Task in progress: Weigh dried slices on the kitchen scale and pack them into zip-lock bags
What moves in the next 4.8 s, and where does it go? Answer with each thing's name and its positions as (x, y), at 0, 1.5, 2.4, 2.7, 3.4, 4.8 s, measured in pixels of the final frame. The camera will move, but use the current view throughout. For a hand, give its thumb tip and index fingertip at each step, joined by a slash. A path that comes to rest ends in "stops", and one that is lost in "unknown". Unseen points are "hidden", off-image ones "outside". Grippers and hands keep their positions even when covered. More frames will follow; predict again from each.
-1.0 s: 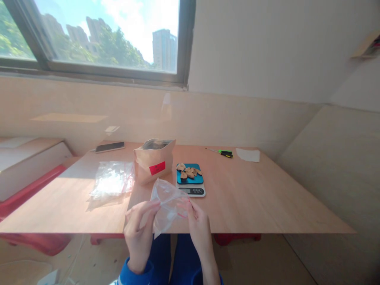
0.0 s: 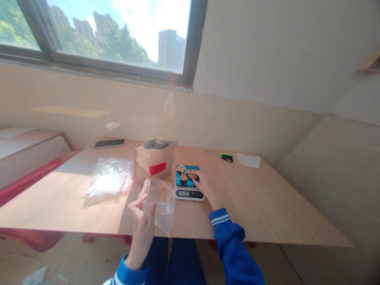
clear zip-lock bag: (160, 204) (161, 207) (156, 210) (153, 211) stops
handful of pale dried slices: (192, 175) (161, 190) (148, 215) (143, 217) (141, 218) (142, 222)
few round dried slices: (182, 172) (182, 172) (182, 172) (182, 174) (146, 202) hidden
left hand: (152, 202)/(148, 200) (151, 201)/(145, 199) (142, 203)/(138, 202) (141, 204)/(136, 203) stops
right hand: (193, 178)/(188, 172) (178, 183)/(171, 175) (173, 180)/(169, 174) (179, 175)/(178, 172) (170, 174)/(167, 166) (162, 208)/(169, 188)

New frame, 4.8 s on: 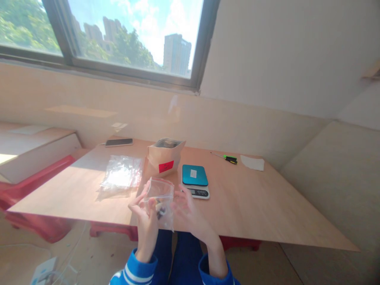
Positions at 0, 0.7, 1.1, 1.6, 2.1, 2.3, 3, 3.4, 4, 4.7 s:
clear zip-lock bag: (161, 203) (179, 207) (179, 213) (179, 216) (181, 215) (181, 215) (181, 215) (177, 215) (177, 219) (180, 218)
handful of pale dried slices: (159, 210) (176, 213) (177, 216) (177, 220) (179, 218) (179, 218) (180, 218) (176, 219) (179, 224) hidden
left hand: (153, 197)/(147, 196) (161, 195)/(162, 194) (157, 196)/(158, 200) (156, 199)/(156, 203) (158, 199)/(158, 202) (159, 200)/(158, 201) (160, 200)/(160, 201) (168, 205)/(170, 201) (175, 207)/(174, 206) (179, 210)/(180, 208)
right hand: (173, 202)/(178, 184) (203, 200)/(193, 197) (205, 200)/(196, 197) (206, 201)/(199, 200) (209, 202)/(201, 200) (211, 202)/(201, 201) (212, 203)/(204, 202) (187, 208)/(189, 196) (183, 209)/(180, 208) (190, 206)/(184, 212)

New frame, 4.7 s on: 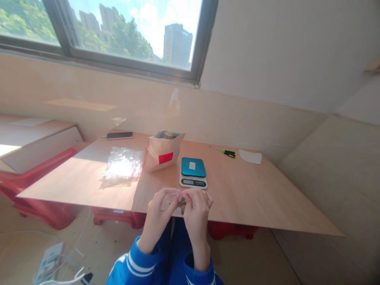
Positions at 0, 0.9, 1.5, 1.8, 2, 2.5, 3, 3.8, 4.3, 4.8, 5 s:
clear zip-lock bag: (179, 203) (176, 204) (176, 204) (172, 203) (171, 203) (173, 204) (171, 203) (172, 205) (171, 205) (186, 193) (221, 183)
handful of pale dried slices: hidden (177, 208) (177, 208) (172, 206) (172, 205) (175, 207) (172, 206) (171, 208) (171, 209) (186, 196) (218, 187)
left hand: (178, 196)/(179, 195) (170, 194)/(171, 192) (173, 196)/(175, 197) (165, 192)/(166, 193) (164, 193)/(166, 196) (171, 197)/(171, 195) (164, 194)/(164, 195) (159, 195)/(160, 197) (152, 191)/(160, 192) (158, 184)/(166, 180) (158, 183)/(160, 177)
right hand: (188, 193)/(182, 198) (182, 194)/(181, 200) (181, 195)/(180, 200) (178, 196)/(177, 197) (178, 196)/(178, 197) (187, 196)/(184, 201) (183, 196)/(180, 201) (190, 199)/(184, 201) (196, 198)/(189, 205) (199, 193)/(199, 188) (227, 184)/(229, 185)

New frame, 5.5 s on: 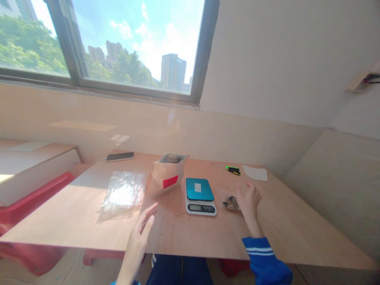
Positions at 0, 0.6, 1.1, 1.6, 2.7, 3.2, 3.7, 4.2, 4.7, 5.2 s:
clear zip-lock bag: (236, 202) (240, 209) stops
kraft paper pouch with red label: (169, 174) (168, 181) (171, 198) (171, 198) (174, 195) (170, 194) (170, 197) (170, 198) (170, 195) (170, 188)
handful of dark dried slices: hidden hidden hidden hidden hidden hidden hidden hidden (185, 197) (198, 178)
left hand: (153, 215)/(156, 206) (151, 218)/(149, 204) (157, 218)/(162, 208) (162, 219)/(167, 211) (160, 208)/(162, 200) (159, 209)/(163, 200) (159, 214)/(164, 205) (156, 215)/(162, 206) (156, 207)/(160, 199) (155, 194)/(158, 188)
right hand: (236, 182)/(238, 182) (180, 185)/(174, 189) (180, 212)/(169, 214) unknown

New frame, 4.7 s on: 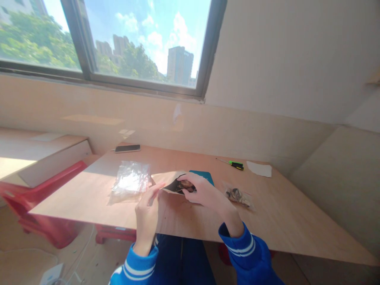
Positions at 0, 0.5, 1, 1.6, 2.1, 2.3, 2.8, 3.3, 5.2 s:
kraft paper pouch with red label: (173, 183) (174, 176) (174, 170) (175, 172) (175, 173) (172, 175) (169, 178) stops
handful of dark dried slices: (187, 185) (200, 167) (200, 173) (202, 178) stops
left hand: (161, 192)/(164, 186) (160, 180)/(163, 176) (157, 168)/(158, 167) (158, 170)/(159, 169) (159, 173)/(160, 171) (158, 174)/(160, 171) (161, 187)/(166, 181) stops
right hand: (185, 189)/(176, 182) (204, 173)/(200, 164) (200, 176)/(198, 171) (207, 177)/(205, 175) (211, 159)/(206, 158) (187, 168)/(176, 172) unknown

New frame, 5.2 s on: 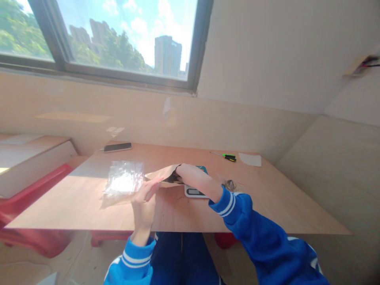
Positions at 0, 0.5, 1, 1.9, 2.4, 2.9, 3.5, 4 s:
kraft paper pouch with red label: (165, 176) (171, 172) (173, 172) (172, 178) (169, 178) (167, 174) (170, 169) (170, 171)
long dark dried slice: hidden (196, 162) (209, 158) hidden hidden hidden hidden hidden
small dark dried slice: hidden hidden hidden hidden hidden (175, 178) (211, 168) hidden
left hand: (159, 187)/(163, 179) (156, 177)/(158, 172) (158, 179)/(159, 174) (160, 193)/(163, 186) (158, 197)/(161, 188) (155, 182)/(157, 177) (152, 171)/(152, 167) (153, 176)/(153, 172)

